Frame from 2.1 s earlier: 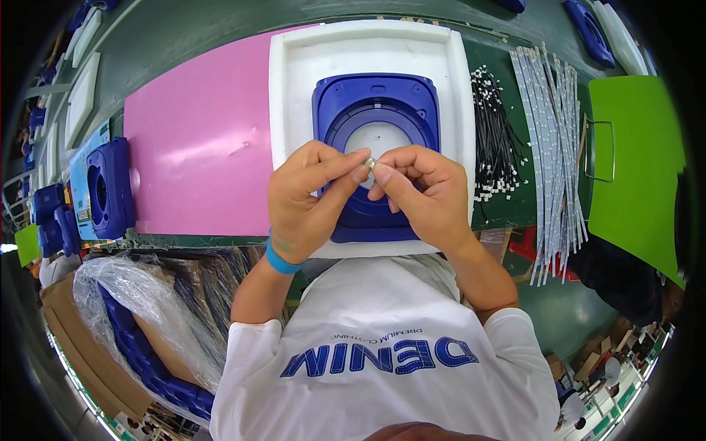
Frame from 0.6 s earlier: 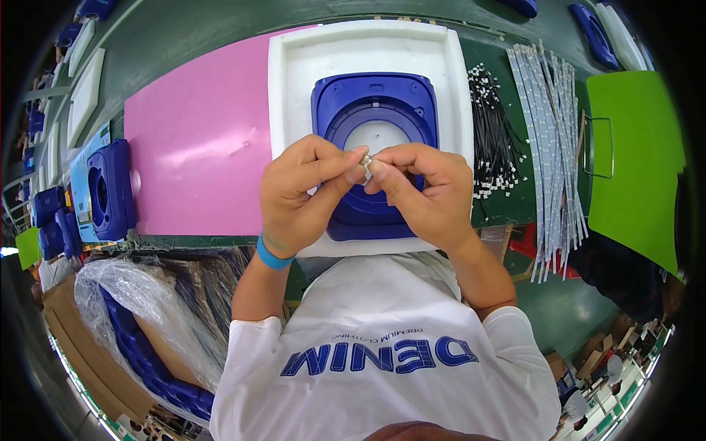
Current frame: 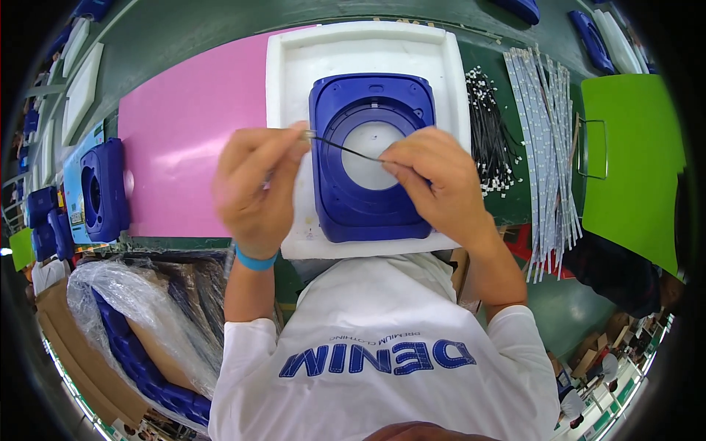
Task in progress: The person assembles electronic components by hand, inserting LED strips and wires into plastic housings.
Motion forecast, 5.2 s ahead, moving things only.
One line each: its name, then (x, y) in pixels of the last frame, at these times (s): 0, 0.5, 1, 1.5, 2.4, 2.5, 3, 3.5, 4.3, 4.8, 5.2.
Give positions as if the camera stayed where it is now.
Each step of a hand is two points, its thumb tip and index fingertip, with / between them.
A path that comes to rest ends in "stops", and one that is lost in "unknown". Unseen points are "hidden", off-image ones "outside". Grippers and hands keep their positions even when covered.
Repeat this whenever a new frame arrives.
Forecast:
white LED strip: hidden (249, 242) (250, 245) (249, 215) (254, 234) (248, 234) (246, 246) (240, 244) (240, 245) (241, 241) (259, 241)
short black wire with white connectors: (346, 150) (380, 149) (387, 144) (390, 127) (388, 123) (388, 131) (374, 130) (375, 134) (363, 131) (360, 122) (378, 51)
left hand: (301, 144)/(303, 123) (357, 199)/(367, 186) (363, 184)/(365, 173) (370, 167)/(370, 159) (369, 161)/(369, 149) (364, 162)/(363, 152) (370, 162)/(364, 157) (341, 156)/(344, 147) (333, 163)/(336, 152) (336, 154)/(338, 147) (348, 132)/(350, 112)
right hand: (395, 164)/(391, 158) (388, 114)/(384, 108) (393, 118)/(386, 111) (396, 119)/(391, 113) (396, 117)/(387, 108) (395, 119)/(387, 110) (385, 123)/(383, 112) (390, 112)/(380, 103) (385, 112)/(380, 103) (322, 60)/(354, 76) (397, 1)/(383, 3)

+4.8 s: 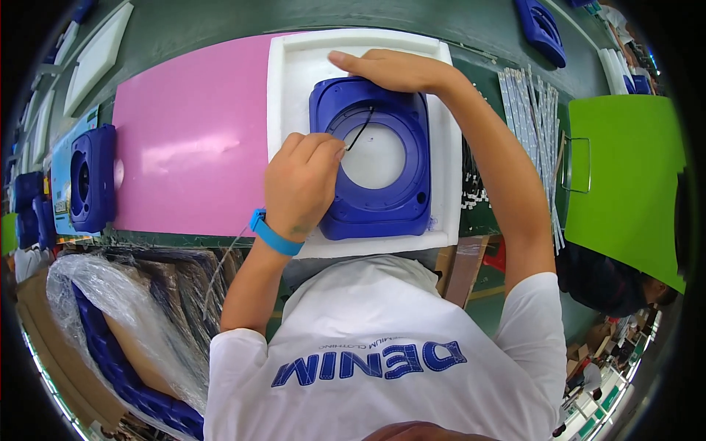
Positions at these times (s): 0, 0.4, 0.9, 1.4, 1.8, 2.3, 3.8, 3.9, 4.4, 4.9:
white LED strip: (238, 237) (255, 238) (276, 239) (264, 265) (299, 248) (394, 186) (383, 203) (379, 204) (375, 204) (372, 204)
short black wire with white connectors: (363, 128) (386, 62) (391, 58) stops
left hand: (339, 156)/(342, 150) (353, 136)/(358, 117) (354, 112)/(352, 109) (355, 107)/(361, 105) (346, 100)/(363, 95) (357, 106)/(363, 98) (362, 210)/(361, 194) (361, 214)/(354, 202) (380, 113)/(399, 103) (390, 125)/(399, 114)
right hand: (333, 65)/(358, 83) (410, 17)/(395, 17) (413, 131)/(416, 112) (277, 287)/(269, 274) (306, 294)/(294, 268) (465, 170)/(463, 152) (419, 167)/(418, 131) (420, 166)/(418, 133) (420, 170)/(423, 142) (412, 180)/(422, 157)

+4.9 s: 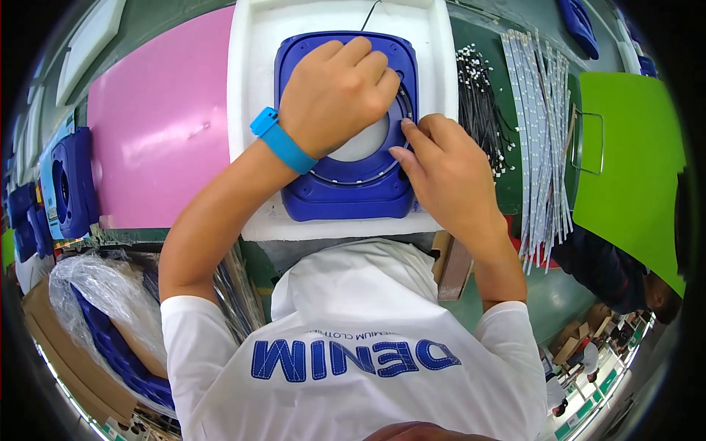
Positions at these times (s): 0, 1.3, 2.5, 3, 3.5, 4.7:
blue plastic housing: (349, 127) (346, 124) outside stops
blue plastic housing: (73, 183) (73, 183) (77, 173) (104, 97) (345, 118) (332, 129)
left hand: (367, 92)/(378, 77) (241, 75)/(246, 61) (103, 175)/(83, 169) (160, 138)/(106, 98) (339, 234)/(394, 167) (292, 115)/(289, 108)
right hand: (397, 155)/(409, 128) (367, 226)/(364, 176) (382, 168)/(371, 138) (363, 150)/(372, 83) (414, 74)/(382, 66) (557, 97)/(553, 95)

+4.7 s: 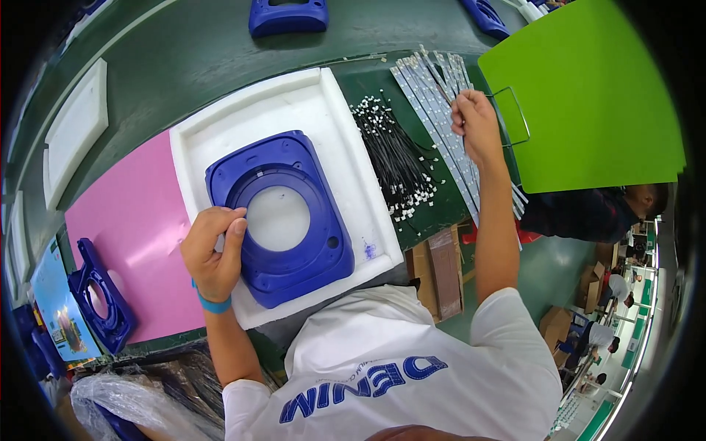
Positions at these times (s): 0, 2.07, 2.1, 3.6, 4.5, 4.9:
white LED strip: hidden (149, 310) (162, 315) hidden (201, 338) (202, 330)
short black wire with white connectors: hidden (269, 170) (272, 170) (274, 209) (282, 209) (281, 203)
bunch of copper-backed LED strips: (461, 116) (477, 123) stops
left hand: (243, 220)/(239, 215) (55, 203)/(67, 172) (63, 200)/(77, 172) (261, 224)/(267, 204) (269, 254)/(275, 240) (273, 243)/(272, 231)
right hand: (457, 99)/(453, 99) (261, 190)/(257, 209) (268, 191)/(265, 212) (273, 217)/(270, 220) (275, 174)/(269, 168) (274, 175)/(268, 172)

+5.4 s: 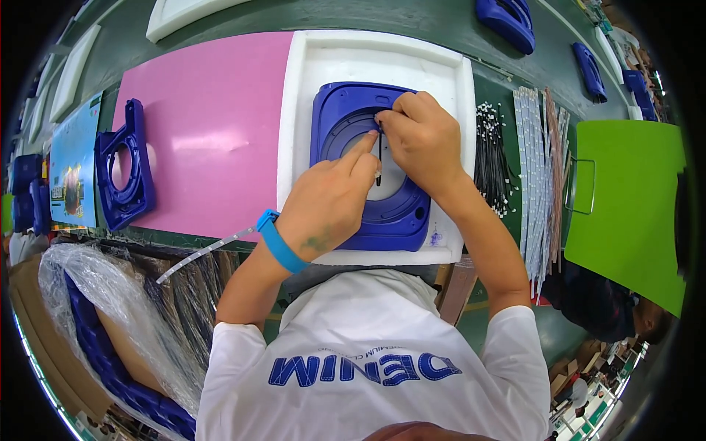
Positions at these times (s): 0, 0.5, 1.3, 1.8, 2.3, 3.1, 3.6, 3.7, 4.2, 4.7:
white LED strip: (240, 235) (236, 272) (259, 270) (273, 269) (244, 263) (387, 233) (391, 220) (390, 221) (383, 212) (376, 212)
short black wire with white connectors: (381, 152) (386, 161) (380, 124) (433, 81) stops
left hand: (365, 181)/(369, 172) (364, 165)/(367, 152) (353, 131)/(357, 114) (357, 128)/(360, 120) (353, 113)/(361, 110) (358, 113)/(367, 106) (357, 114)/(371, 106) (356, 116)/(369, 108) (353, 113)/(369, 110) (362, 105)/(376, 77)
right hand: (389, 125)/(384, 120) (392, 128)/(384, 120) (359, 45)/(362, 79) (442, 93)/(443, 78) (276, 282)/(260, 266) (403, 257)/(397, 235) (478, 197)/(473, 174) (467, 195)/(463, 172) (451, 169)/(442, 140) (421, 152)/(424, 117)

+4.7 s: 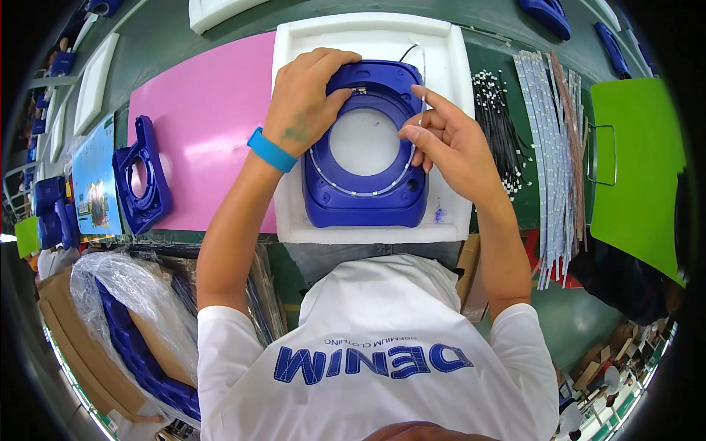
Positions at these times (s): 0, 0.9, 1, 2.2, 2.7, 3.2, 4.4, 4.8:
blue plastic housing: (364, 143) (362, 143) (363, 143) (365, 144) (366, 143) (364, 134) outside outside
white LED strip: (373, 194) (375, 196) (375, 196) (367, 195) (363, 194) (354, 188) hidden hidden
bunch of copper-backed LED strips: (575, 146) (575, 146) (575, 146) (575, 146) (575, 146) (575, 146) (574, 152) (575, 174)
left hand: (348, 89)/(356, 59) (351, 196)/(340, 182) (352, 201)/(338, 191) (372, 118)/(383, 106) (358, 90)/(361, 58) (265, 87)/(270, 76) (278, 93)/(283, 84) unknown
right hand: (411, 128)/(414, 92) (410, 139)/(407, 115) (412, 141)/(408, 118) (405, 149)/(413, 134) (403, 150)/(413, 133) (379, 235)/(371, 191) (570, 148)/(575, 152) (558, 156)/(560, 146)

